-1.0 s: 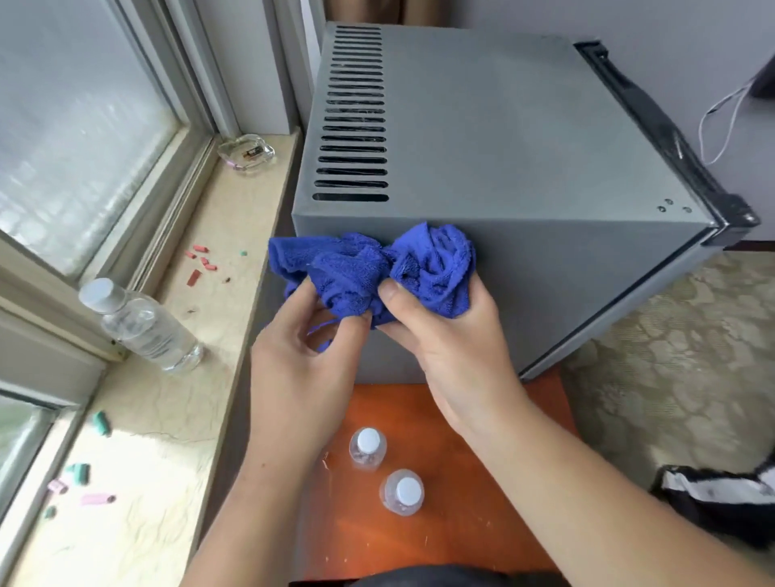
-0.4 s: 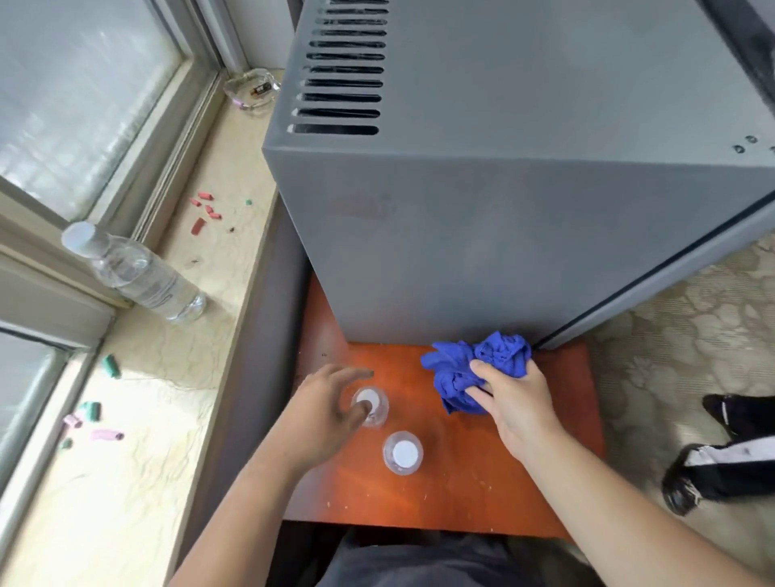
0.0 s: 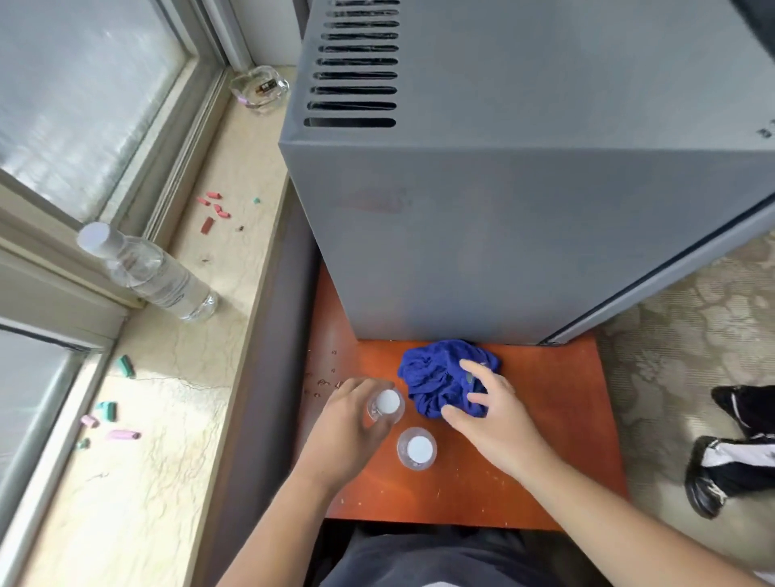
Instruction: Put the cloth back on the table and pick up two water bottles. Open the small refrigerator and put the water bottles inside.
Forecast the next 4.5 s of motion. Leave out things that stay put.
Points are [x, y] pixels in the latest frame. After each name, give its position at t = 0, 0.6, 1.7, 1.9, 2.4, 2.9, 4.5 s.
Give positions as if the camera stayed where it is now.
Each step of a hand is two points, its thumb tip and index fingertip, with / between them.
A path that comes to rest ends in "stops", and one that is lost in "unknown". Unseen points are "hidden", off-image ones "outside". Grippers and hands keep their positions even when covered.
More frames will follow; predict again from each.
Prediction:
clear plastic bottle with white cap: [385, 407] [428, 432] outside outside outside outside [520, 235]
plastic bottle with blue and white label: [417, 449] [484, 424] outside outside outside outside [527, 200]
black mini fridge door: [727, 248] [727, 248] [727, 248] [727, 248] outside outside [703, 145]
left hand: [394, 416]/[396, 391] [437, 421]/[432, 395] outside outside outside outside [523, 221]/[493, 239]
right hand: [441, 413]/[454, 363] [496, 413]/[500, 388] outside outside outside outside [524, 199]/[506, 191]

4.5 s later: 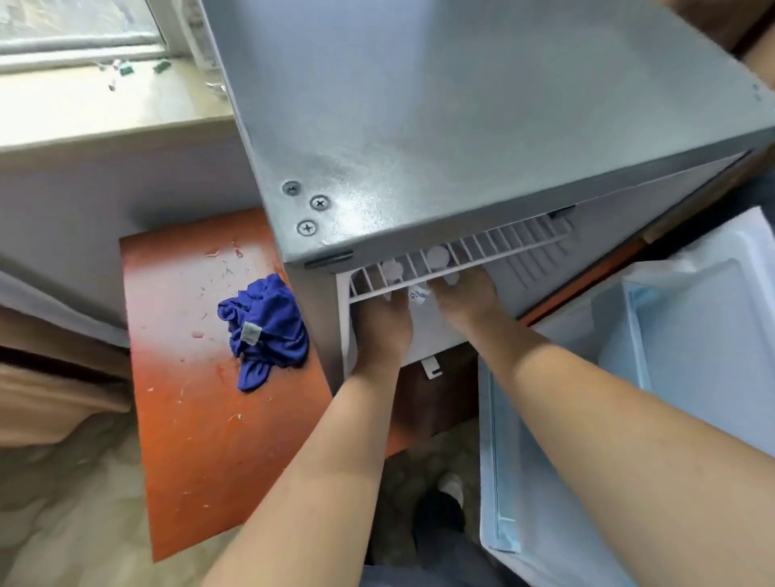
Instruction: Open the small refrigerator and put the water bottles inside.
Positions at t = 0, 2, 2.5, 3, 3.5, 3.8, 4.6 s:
clear plastic bottle with white cap: [394, 288] [381, 263] stops
plastic bottle with blue and white label: [434, 276] hidden hidden [429, 250] [417, 254] stops
black mini fridge door: [672, 357] [672, 357] [672, 357] [672, 357] [672, 357] [672, 357] [695, 490]
left hand: [402, 277]/[376, 264] [409, 303]/[375, 284] [402, 306]/[375, 287] [406, 309]/[379, 286] [429, 355]/[426, 332] [535, 513]/[544, 483] outside

